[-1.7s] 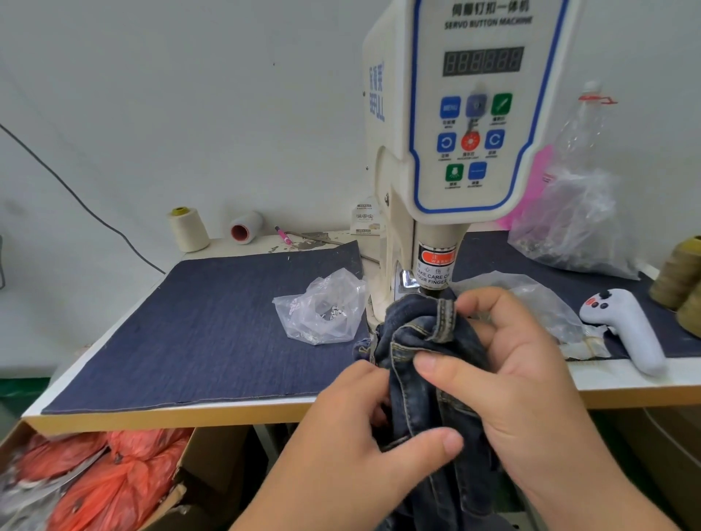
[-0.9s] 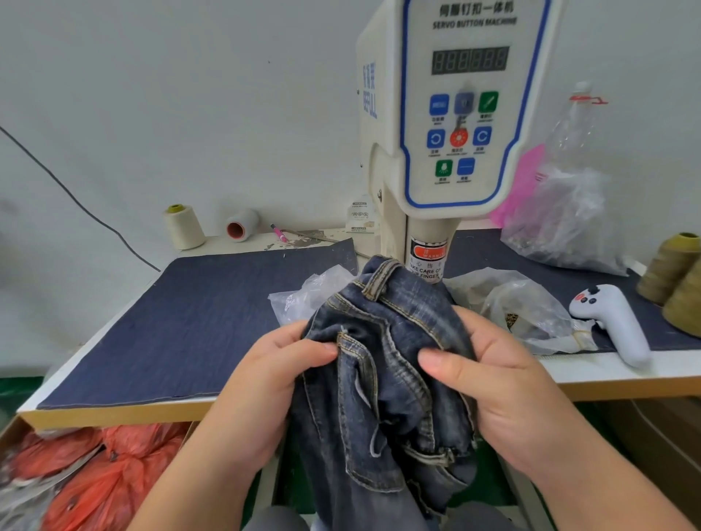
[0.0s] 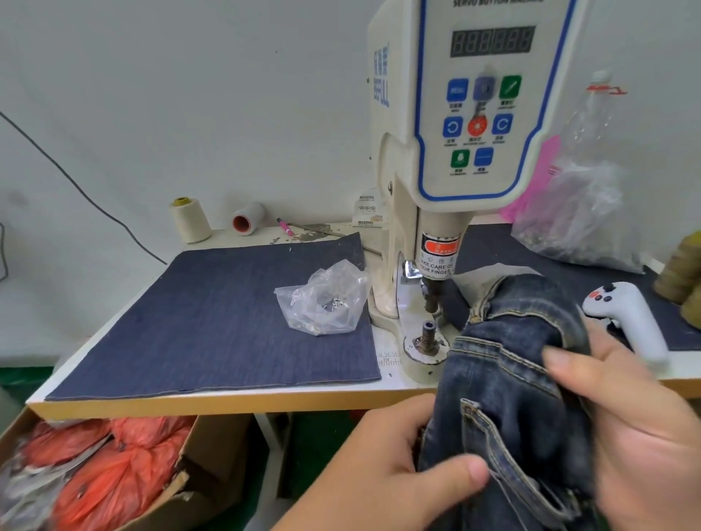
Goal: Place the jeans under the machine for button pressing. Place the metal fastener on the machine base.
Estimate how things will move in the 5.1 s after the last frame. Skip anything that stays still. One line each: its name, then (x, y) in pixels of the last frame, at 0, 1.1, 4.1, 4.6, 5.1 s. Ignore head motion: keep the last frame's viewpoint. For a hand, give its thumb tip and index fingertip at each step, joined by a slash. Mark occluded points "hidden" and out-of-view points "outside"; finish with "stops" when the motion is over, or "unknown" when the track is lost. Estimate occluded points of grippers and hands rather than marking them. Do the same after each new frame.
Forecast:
blue denim jeans: (509, 411) (523, 432) (192, 263) (244, 320) (226, 319)
left hand: (484, 449)/(495, 403) (519, 493)/(507, 424) (177, 157)/(164, 156) (268, 261)/(212, 241) (319, 298)/(323, 295)
right hand: (538, 370)/(486, 324) (521, 424)/(506, 353) (400, 394)/(398, 361) (488, 340)/(483, 338) (486, 338)/(482, 336)

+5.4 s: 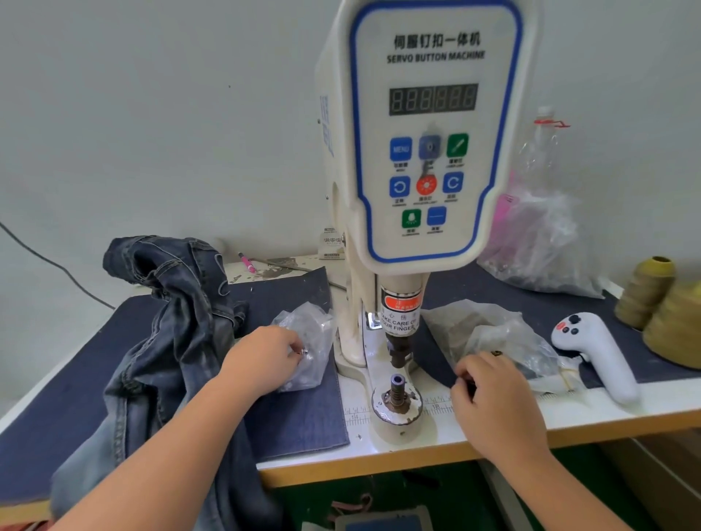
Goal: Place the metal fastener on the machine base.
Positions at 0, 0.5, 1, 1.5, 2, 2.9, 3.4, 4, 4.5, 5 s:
left hand: (295, 348)/(303, 348) (287, 339)/(285, 354) (295, 330)/(293, 342) (391, 363)/(390, 383) (399, 369)/(393, 384) (313, 361)/(319, 370) (295, 364)/(300, 372) stops
right hand: (459, 383)/(455, 381) (460, 383)/(456, 381) (460, 382)/(455, 379) (460, 382)/(456, 380) (460, 382)/(455, 381) (504, 359)/(493, 372) (494, 360)/(485, 368) (489, 361)/(486, 362) (497, 352)/(489, 364) (503, 346)/(492, 340)

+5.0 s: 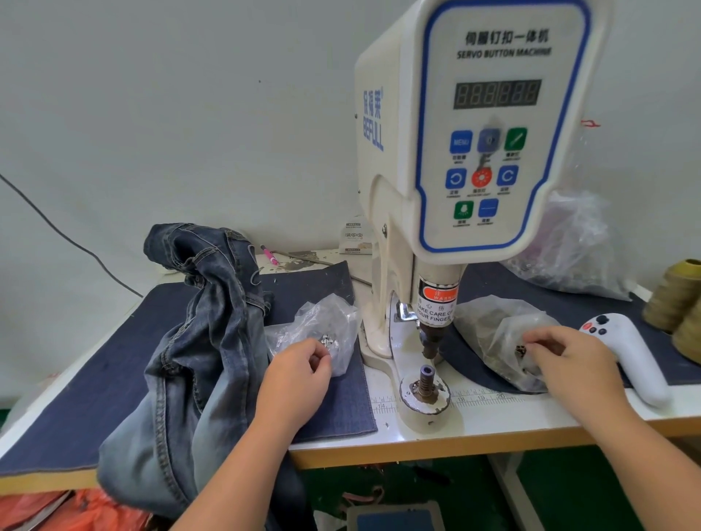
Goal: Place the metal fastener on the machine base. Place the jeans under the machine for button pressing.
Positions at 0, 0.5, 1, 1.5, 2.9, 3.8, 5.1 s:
blue denim jeans: (203, 365) (203, 365) (203, 365) (203, 365) (203, 365) (203, 365) (213, 348)
small metal button cap: (522, 349) (447, 364) (429, 359) (429, 355) hidden hidden hidden
left hand: (325, 356)/(330, 363) (324, 355)/(331, 363) (324, 356)/(330, 362) (325, 355)/(330, 361) (324, 355)/(329, 364) (324, 356)/(330, 363) (163, 243)/(156, 235)
right hand: (530, 343)/(519, 336) (449, 367)/(449, 351) (427, 365)/(436, 350) (450, 374)/(436, 352) (508, 348)/(509, 335) (548, 350)/(548, 339) (487, 395)/(483, 380)

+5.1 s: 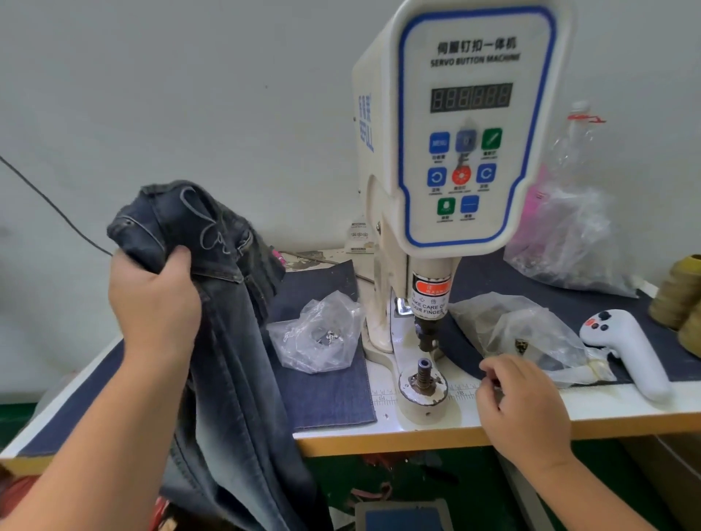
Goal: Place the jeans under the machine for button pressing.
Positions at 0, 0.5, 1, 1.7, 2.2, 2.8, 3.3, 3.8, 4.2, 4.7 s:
blue denim jeans: (219, 339) (220, 369) (351, 474) (406, 484) (469, 498) (433, 479) (451, 470) (443, 445) (444, 436) (437, 417)
left hand: (173, 242)/(167, 234) (264, 526)/(239, 479) (300, 497)/(292, 419) (410, 484)/(383, 352) (484, 505)/(471, 477) (442, 434)/(436, 430) (377, 494)/(409, 462) (407, 363)/(415, 384) (407, 367)/(415, 386) (400, 319)/(400, 340)
right hand: (486, 389)/(481, 375) (500, 354)/(470, 354) (386, 433)/(370, 423) (467, 444)/(457, 456) unknown

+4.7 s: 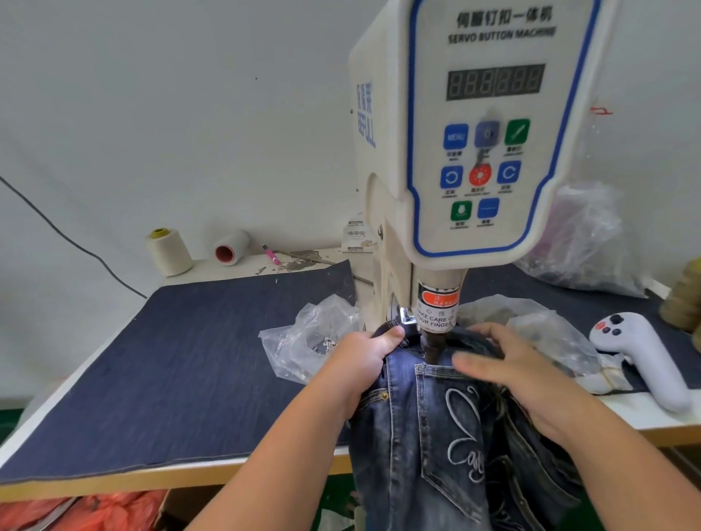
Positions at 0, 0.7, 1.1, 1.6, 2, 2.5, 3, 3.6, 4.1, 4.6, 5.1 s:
left hand: (402, 326)/(402, 348) (419, 358)/(406, 352) (419, 374)/(405, 347) (421, 376)/(407, 345) (422, 375)/(408, 339) (424, 377)/(410, 344) (422, 380)/(409, 348) (425, 379)/(408, 350) (425, 378)/(411, 349) (419, 384)/(412, 349) (417, 384)/(412, 349)
right hand: (442, 375)/(454, 342) (451, 377)/(463, 346) (452, 376)/(465, 346) (457, 377)/(467, 349) (457, 378)/(467, 350) (461, 377)/(469, 348) (468, 376)/(474, 345) (478, 379)/(478, 354) stops

